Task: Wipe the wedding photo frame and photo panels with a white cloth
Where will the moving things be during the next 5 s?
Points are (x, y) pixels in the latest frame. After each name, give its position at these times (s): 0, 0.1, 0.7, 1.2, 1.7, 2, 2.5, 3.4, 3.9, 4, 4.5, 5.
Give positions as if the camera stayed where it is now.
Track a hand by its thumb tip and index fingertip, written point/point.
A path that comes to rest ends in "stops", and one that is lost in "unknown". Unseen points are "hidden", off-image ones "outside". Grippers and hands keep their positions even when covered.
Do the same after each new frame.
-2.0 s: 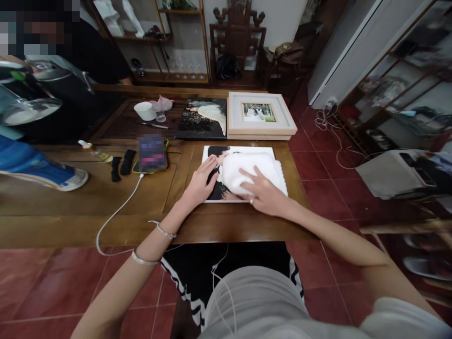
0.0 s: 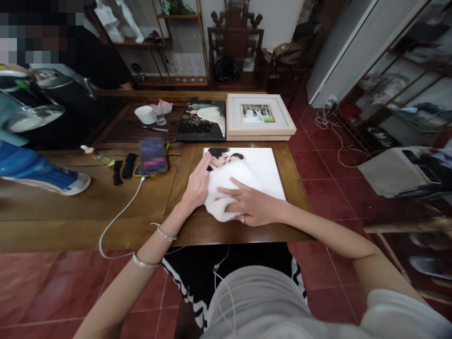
white cloth: (237, 192) (241, 194) (238, 154) (252, 153) (269, 187) (265, 179) (264, 162) (259, 151) (254, 192) (256, 179) (249, 160) (250, 176)
left hand: (209, 171)/(213, 153) (211, 171)/(215, 155) (219, 176)/(223, 164) (219, 175)/(223, 165) (219, 174)/(221, 162) (220, 176)/(222, 162) (220, 175)/(222, 162) (218, 173)/(222, 162) stops
right hand: (236, 216)/(226, 218) (245, 218)/(234, 224) (221, 151)/(220, 157) (241, 151)/(238, 155) (267, 209)/(260, 209) (263, 196)/(255, 195) (255, 171)/(249, 170) (244, 159)/(238, 160) (256, 216)/(247, 217) (254, 196)/(247, 196) (238, 173)/(231, 174) (247, 193)/(237, 194)

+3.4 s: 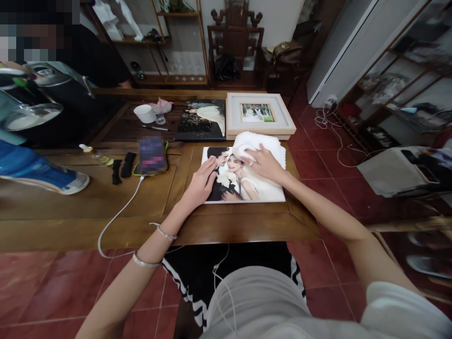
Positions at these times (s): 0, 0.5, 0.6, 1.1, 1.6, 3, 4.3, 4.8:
white cloth: (258, 151) (254, 192) (255, 178) (248, 159) (250, 176) hidden (268, 165) (262, 172)
right hand: (244, 159)/(238, 159) (255, 216)/(246, 217) (254, 195)/(246, 195) (238, 172)/(231, 174) (246, 193)/(237, 194) unknown

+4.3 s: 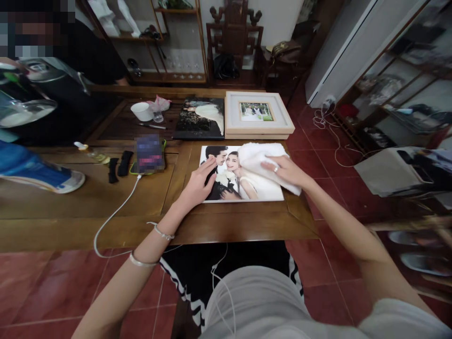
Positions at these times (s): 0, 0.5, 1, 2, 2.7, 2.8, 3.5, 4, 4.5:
white cloth: (267, 165) (261, 171) (259, 167) (249, 179) (248, 172) (249, 189) (251, 151) (243, 199) (266, 165)
right hand: (261, 163)/(261, 170) (254, 183)/(249, 184) (249, 169)/(247, 174) (242, 193)/(235, 194) (241, 192)/(231, 193) (244, 211)/(234, 212) (235, 158)/(232, 160) (245, 229)/(235, 231) (256, 161)/(254, 169)

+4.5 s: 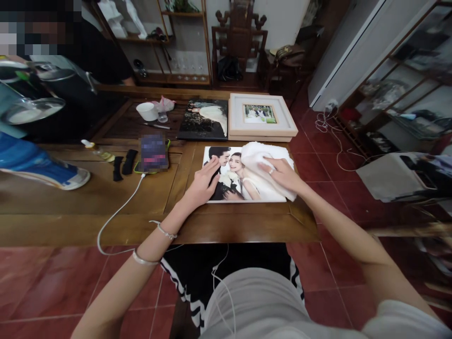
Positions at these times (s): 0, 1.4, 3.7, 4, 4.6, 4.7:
white cloth: (268, 167) (253, 193) (277, 177) (275, 175) (268, 157) (269, 167)
white wedding portrait photo panel: (243, 174) (239, 175) (234, 177) stops
left hand: (219, 175)/(224, 162) (204, 160)/(204, 149) (206, 161)/(208, 166) unknown
right hand: (258, 163)/(256, 170) (253, 218)/(245, 220) (282, 196)/(267, 197) (278, 195)/(264, 194) (264, 174)/(252, 171) (267, 186)/(255, 184)

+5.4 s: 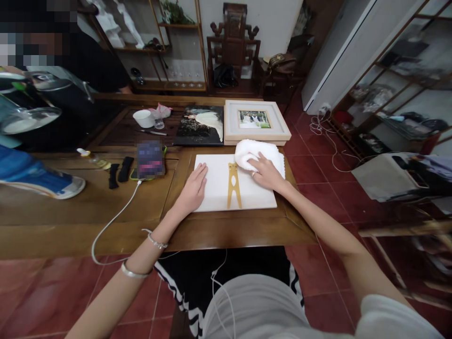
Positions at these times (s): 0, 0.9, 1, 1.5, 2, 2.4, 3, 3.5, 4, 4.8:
white cloth: (259, 158) (245, 166) (244, 178) (240, 161) (234, 194) (237, 165) (242, 183) (212, 155) (254, 156) (258, 165)
right hand: (255, 173)/(243, 168) (238, 184)/(226, 180) (238, 198)/(225, 194) (233, 179)/(219, 174) (227, 216)/(216, 214) (227, 183)/(215, 179) (234, 200)/(222, 198) (202, 163)/(197, 167) (249, 166)/(243, 167) (259, 177)/(251, 177)

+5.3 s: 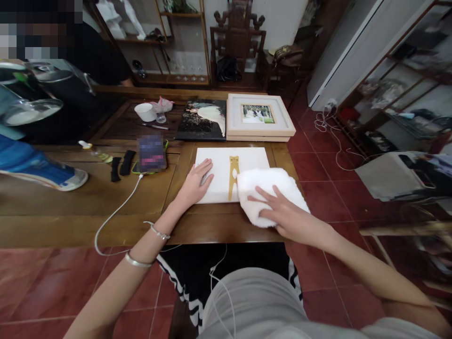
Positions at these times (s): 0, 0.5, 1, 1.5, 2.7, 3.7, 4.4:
white cloth: (271, 196) (261, 153) (275, 198) (255, 154) (241, 187) (231, 192) (217, 151)
right hand: (283, 220)/(258, 221) (264, 167)/(249, 166) (291, 222)/(267, 223) (244, 170)/(236, 164) (228, 213)/(218, 208) (227, 220)/(218, 220) (205, 157)/(202, 161)

